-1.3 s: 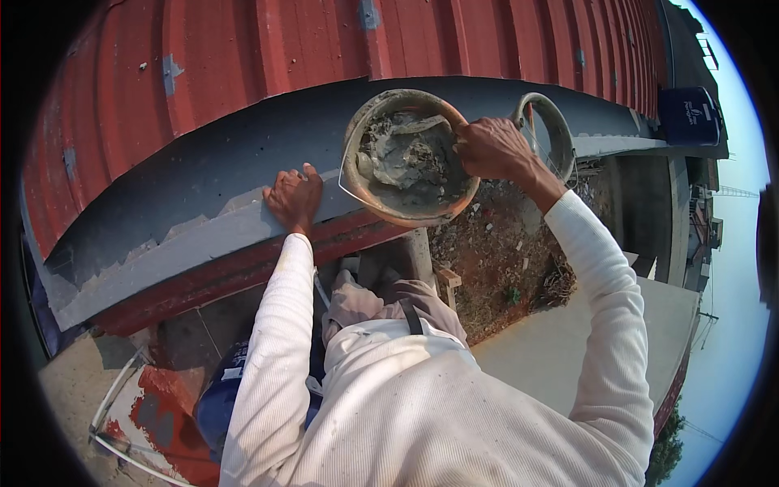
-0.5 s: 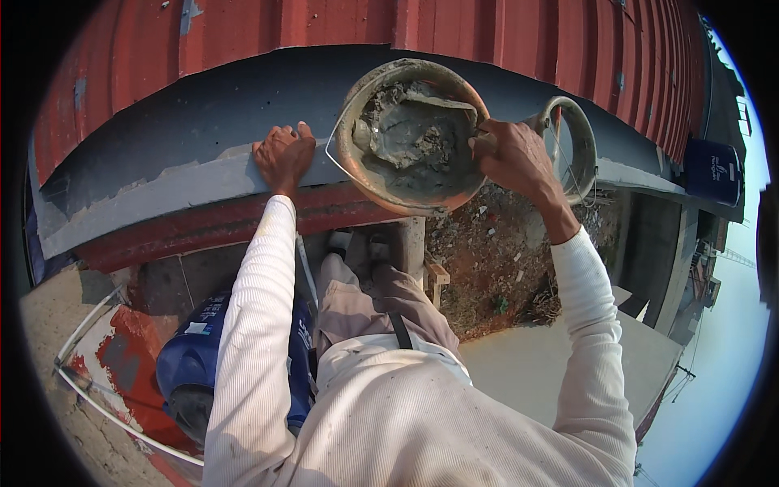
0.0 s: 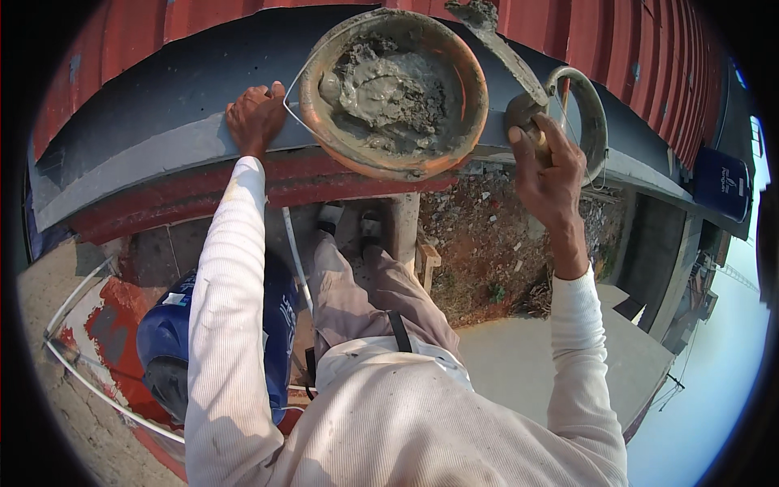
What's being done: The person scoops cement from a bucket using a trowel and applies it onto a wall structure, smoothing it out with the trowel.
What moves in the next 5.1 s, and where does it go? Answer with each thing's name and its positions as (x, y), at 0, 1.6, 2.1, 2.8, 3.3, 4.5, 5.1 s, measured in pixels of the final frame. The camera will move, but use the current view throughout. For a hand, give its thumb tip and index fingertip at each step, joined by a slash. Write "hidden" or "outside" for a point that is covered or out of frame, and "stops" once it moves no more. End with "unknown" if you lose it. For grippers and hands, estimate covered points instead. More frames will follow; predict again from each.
metal trowel with wooden handle: (509, 58) (448, 224) (433, 186) (469, 130) (459, 125) (405, 142) (461, 126)
right hand: (516, 135)/(526, 117) (437, 251)/(440, 247) (436, 202)/(440, 198) (469, 152)/(469, 162) (461, 145)/(462, 152) (424, 155)/(432, 165) (463, 144)/(464, 149)

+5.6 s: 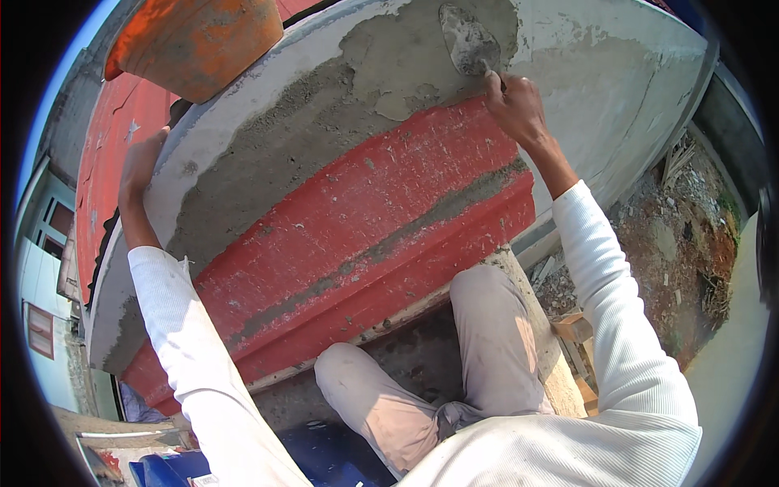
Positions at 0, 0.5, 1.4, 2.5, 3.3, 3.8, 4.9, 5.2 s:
metal trowel with wooden handle: (471, 44) (489, 50) (404, 92) (480, 107) (450, 94) (481, 48) (380, 68) (471, 32)
left hand: (166, 124)/(165, 145) (162, 126)/(158, 152) (159, 131)/(156, 157) (152, 132)/(157, 150) (154, 130)/(159, 145) stops
right hand: (481, 76)/(491, 96) (501, 77)/(509, 100) (443, 106)/(460, 121) (516, 112)/(526, 116) (488, 87)/(502, 91) (498, 59)/(517, 69) (427, 74)/(453, 90) (487, 57)/(500, 85)

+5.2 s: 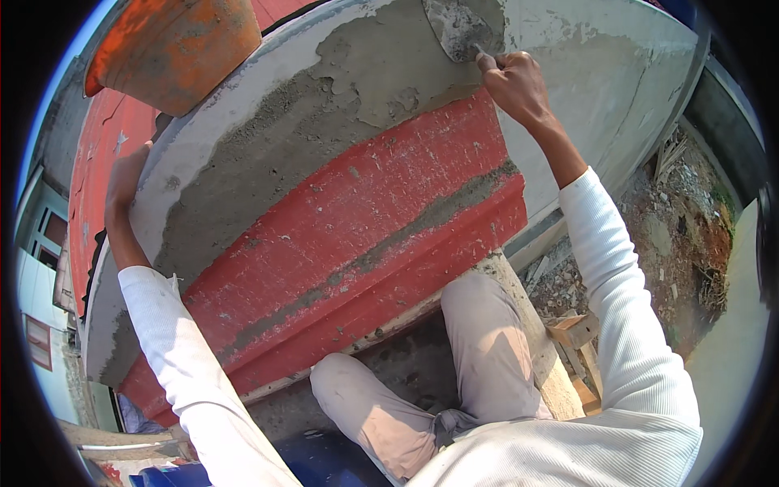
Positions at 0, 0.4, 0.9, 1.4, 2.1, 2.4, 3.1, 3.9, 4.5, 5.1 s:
orange cement bucket: (177, 51) (177, 51) (177, 51) (177, 51) (177, 51) (177, 51) (174, 74) hidden (380, 436) (417, 396)
metal trowel with wooden handle: (460, 32) (454, 34) (405, 49) (478, 36) (440, 133) (477, 258) hidden (697, 447) (629, 388) (469, 395)
left hand: (146, 138)/(147, 161) (148, 140)/(149, 163) (149, 137)/(146, 162) (150, 135)/(151, 163) (161, 149)/(169, 177) (164, 155)/(174, 181) (111, 88)/(122, 93) unknown
right hand: (477, 57)/(491, 86) (478, 60)/(493, 88) (429, 73)/(451, 104) (490, 70)/(505, 99) (493, 177)/(507, 194) (548, 326)/(565, 325) unknown

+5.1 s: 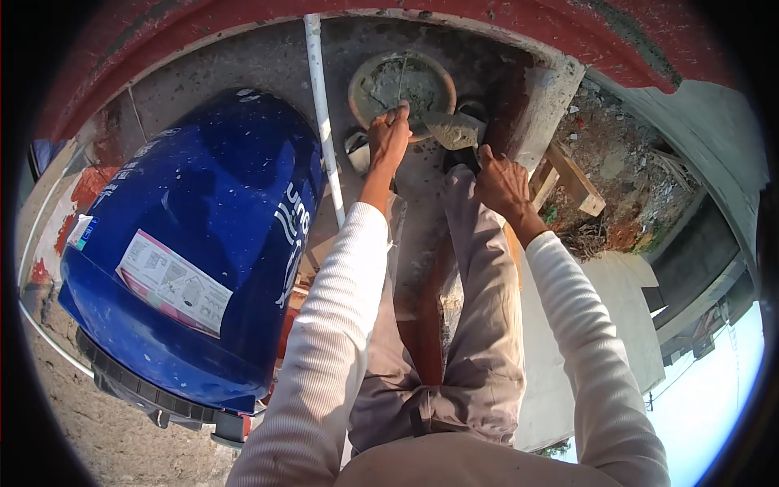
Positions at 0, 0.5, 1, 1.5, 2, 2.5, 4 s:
metal trowel with wooden handle: (455, 131) (435, 113) (437, 125) (439, 138) (644, 60) hidden hidden
left hand: (405, 98)/(409, 119) (360, 216)/(356, 209) (366, 284)/(347, 283) (375, 269)/(357, 273) (372, 256)/(354, 259) (365, 250)/(346, 254) (361, 244)/(340, 247)
right hand: (484, 175)/(491, 153) (456, 108)/(455, 104) (454, 122)/(448, 114) (478, 155)/(479, 138) (654, 125)/(670, 118) unknown

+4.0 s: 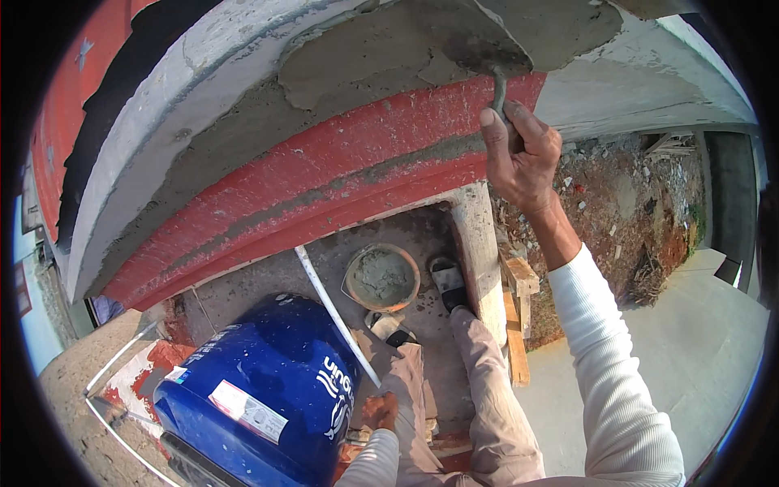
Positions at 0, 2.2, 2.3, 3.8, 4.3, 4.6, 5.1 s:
metal trowel with wooden handle: (489, 46) (464, 81) (452, 76) (383, 83) (442, 73) (352, 59) (345, 86)
left hand: (388, 393)/(375, 399) (373, 392)/(361, 400) (371, 391)/(359, 399) (386, 396)/(380, 402) (393, 397)/(390, 404) (396, 396)/(392, 404) (400, 397)/(393, 403)
right hand: (475, 110)/(487, 122) (522, 106)/(531, 105) (508, 104)/(519, 101) (442, 99)/(456, 93) (493, 75)/(510, 70) (409, 63)/(430, 50) (397, 91)/(419, 78)

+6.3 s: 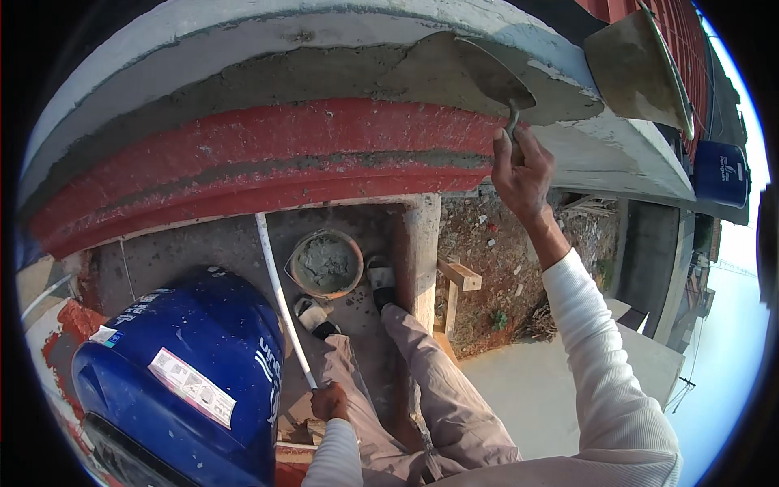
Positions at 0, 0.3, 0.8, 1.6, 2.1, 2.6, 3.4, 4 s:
metal trowel with wooden handle: (499, 78) (396, 67) (471, 76) (394, 64) (450, 77) (388, 90) (487, 98) (518, 101)
left hand: (333, 381)/(324, 389) (326, 383)/(315, 392) (320, 384)/(307, 390) (326, 385)/(312, 394) (331, 385)/(320, 394) (325, 386)/(316, 397) (320, 384)/(308, 393) (318, 379)/(302, 388)
right hand: (499, 129)/(507, 137) (401, 117)/(412, 127) (454, 121)/(461, 130) (399, 108)/(406, 124) (446, 125)/(437, 150) (392, 140)/(399, 154) (473, 133)/(470, 153) (493, 128)/(487, 146)

